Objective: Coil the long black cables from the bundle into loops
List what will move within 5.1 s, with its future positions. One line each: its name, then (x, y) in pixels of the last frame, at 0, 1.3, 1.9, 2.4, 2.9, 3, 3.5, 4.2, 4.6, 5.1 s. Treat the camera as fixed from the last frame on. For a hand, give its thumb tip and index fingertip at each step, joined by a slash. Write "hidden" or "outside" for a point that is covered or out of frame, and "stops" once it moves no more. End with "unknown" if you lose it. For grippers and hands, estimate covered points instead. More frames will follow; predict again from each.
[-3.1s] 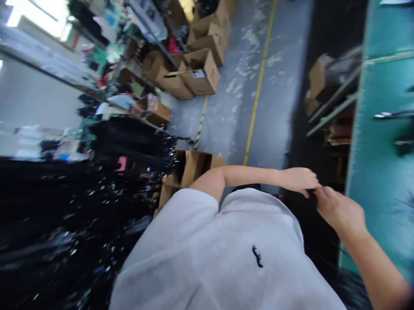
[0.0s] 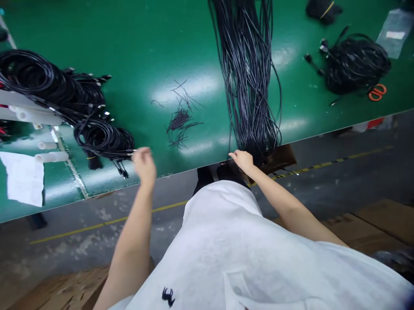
black cable with plugs: (230, 142) (160, 216) (235, 214) (187, 260) (217, 225) (222, 215) (197, 212) (195, 206) (211, 207) (184, 219)
left hand: (208, 168)/(203, 155) (138, 208)/(151, 207) (227, 247)/(233, 236) outside (199, 232)/(203, 219) (220, 225)/(224, 215) (172, 230)/(176, 219) (207, 211)/(212, 206) (207, 218)/(217, 215) (153, 236)/(159, 225)

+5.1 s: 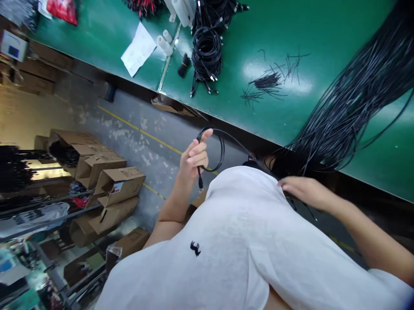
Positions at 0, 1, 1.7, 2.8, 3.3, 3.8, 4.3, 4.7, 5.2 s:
black cable with plugs: (212, 150) (212, 152) (234, 166) (243, 161) (206, 146) (234, 158) (211, 149) (207, 144) (226, 159)
left hand: (190, 136)/(201, 131) (192, 137)/(200, 129) (214, 157)/(223, 167) (239, 158)/(245, 163) (203, 140)/(204, 127) (227, 157)/(236, 159) (195, 138)/(199, 128) (221, 150)/(225, 145) (223, 155)/(225, 162)
right hand: (296, 172)/(293, 177) (291, 134)/(289, 137) (265, 145)/(267, 150) (269, 135)/(267, 139) (298, 150)/(299, 152) (273, 132)/(272, 138) (298, 142)/(295, 144) (250, 169)/(256, 170) (245, 152)/(248, 141)

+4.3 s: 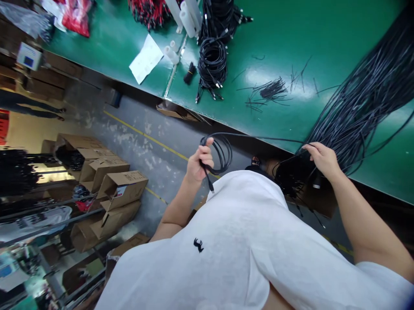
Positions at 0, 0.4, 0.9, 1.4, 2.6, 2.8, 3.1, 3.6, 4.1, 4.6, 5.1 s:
black cable with plugs: (217, 154) (214, 150) (234, 165) (242, 169) (244, 159) (250, 156) (255, 159) (250, 142) (252, 110) (239, 114) (247, 116)
thin black twist tie: (328, 88) (328, 88) (328, 88) (328, 88) (328, 88) (328, 88) (328, 88) (328, 88) (328, 88) (323, 99) (320, 93)
left hand: (202, 143)/(206, 134) (229, 156)/(232, 151) (231, 161)/(233, 168) (233, 169)/(235, 164) (230, 152)/(235, 164) (238, 153)/(242, 160) (245, 151)/(246, 162) (243, 134)/(246, 145) (247, 107)/(250, 119) (229, 106)/(230, 117) (241, 108)/(242, 120)
right hand: (305, 147)/(302, 150) (257, 174)/(263, 175) (253, 158)/(255, 147) (250, 160)/(250, 163) (252, 149)/(252, 151) (257, 145)/(256, 148) (256, 148)/(255, 145) (255, 135)/(255, 141) (253, 118)/(256, 125) (325, 107)/(326, 106) (321, 98)/(319, 99)

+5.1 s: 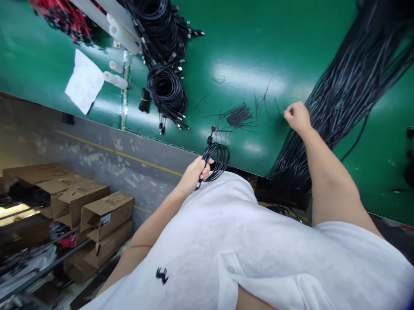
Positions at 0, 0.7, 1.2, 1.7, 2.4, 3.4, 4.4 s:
black cable with plugs: (215, 161) (245, 190) (251, 197) (254, 211) (255, 197) (286, 185) (234, 157)
left hand: (207, 157)/(212, 162) (237, 178)/(236, 169) (240, 183)/(243, 173) (255, 197)/(252, 189) (244, 169)/(248, 161) (255, 170)/(253, 165) unknown
right hand: (289, 113)/(286, 113) (234, 172)/(234, 171) (242, 189)/(238, 188) (251, 198)/(251, 196) (247, 170)/(245, 168) (247, 152)/(246, 158) (242, 157)/(248, 162)

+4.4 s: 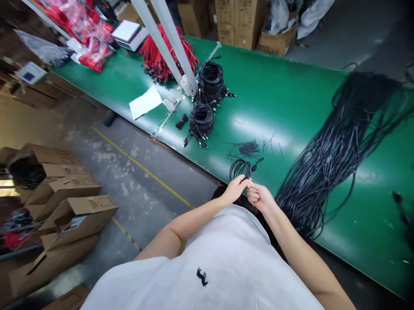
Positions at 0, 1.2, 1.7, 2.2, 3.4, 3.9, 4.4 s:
black cable with plugs: (241, 171) (201, 119) stops
black cable with plugs: hidden hidden hidden hidden (322, 239) (276, 209) (218, 186)
right hand: (246, 180)/(250, 186) (234, 177)/(235, 184) (217, 131)/(222, 130) (222, 162)/(221, 163) unknown

